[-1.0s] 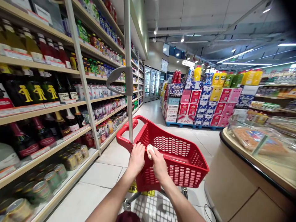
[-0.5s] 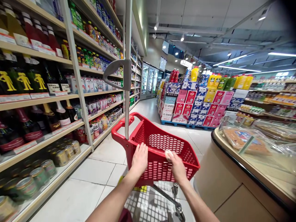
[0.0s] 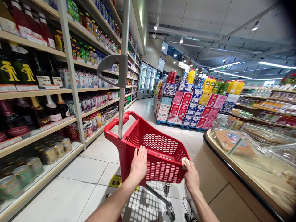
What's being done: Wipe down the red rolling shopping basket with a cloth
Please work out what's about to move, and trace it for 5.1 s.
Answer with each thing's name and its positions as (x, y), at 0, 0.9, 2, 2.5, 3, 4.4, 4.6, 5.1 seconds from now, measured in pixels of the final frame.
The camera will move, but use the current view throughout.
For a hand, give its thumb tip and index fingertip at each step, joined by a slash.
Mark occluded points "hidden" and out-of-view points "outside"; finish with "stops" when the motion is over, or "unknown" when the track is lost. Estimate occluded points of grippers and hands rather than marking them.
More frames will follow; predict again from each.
small white cloth: (185, 163) (177, 159) (172, 162) (146, 152) (146, 153) (155, 159) (137, 144) (143, 150)
left hand: (144, 162)/(146, 150) (150, 167)/(152, 153) (171, 168)/(173, 156) (144, 154)/(147, 150) (142, 153)/(145, 149) (150, 157)/(152, 153) (135, 147)/(139, 142) (140, 151)/(143, 147)
right hand: (184, 167)/(179, 157) (181, 167)/(176, 157) (176, 158)/(177, 150) (173, 167)/(174, 161) (169, 165)/(169, 162) (176, 165)/(172, 164) stops

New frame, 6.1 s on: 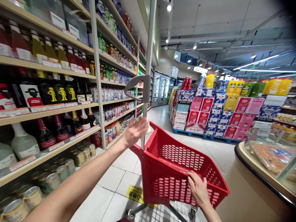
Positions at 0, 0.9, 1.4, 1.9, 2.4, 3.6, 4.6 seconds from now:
red rolling shopping basket: (178, 170) (183, 174) (181, 176) (183, 172) (178, 170) (181, 167) (186, 168)
small white cloth: (146, 126) (152, 168) (155, 173) (174, 170) (213, 185) (219, 184) (221, 181)
left hand: (143, 132)/(150, 128) (149, 172)/(154, 171) (153, 178)/(158, 177) (172, 169)/(180, 168) (165, 169)/(166, 158) (175, 175)/(172, 159) (183, 177)/(178, 161)
right hand: (189, 178)/(186, 175) (195, 181)/(192, 181) (194, 181)/(189, 179) (171, 175)/(175, 162) (209, 182)/(201, 176) (216, 182)/(207, 176) (215, 183)/(207, 178)

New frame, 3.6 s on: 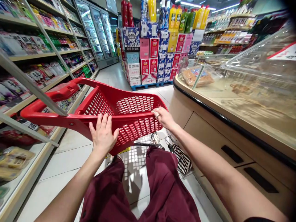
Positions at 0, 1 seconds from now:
left hand: (118, 128)/(111, 115) (127, 125)/(118, 113)

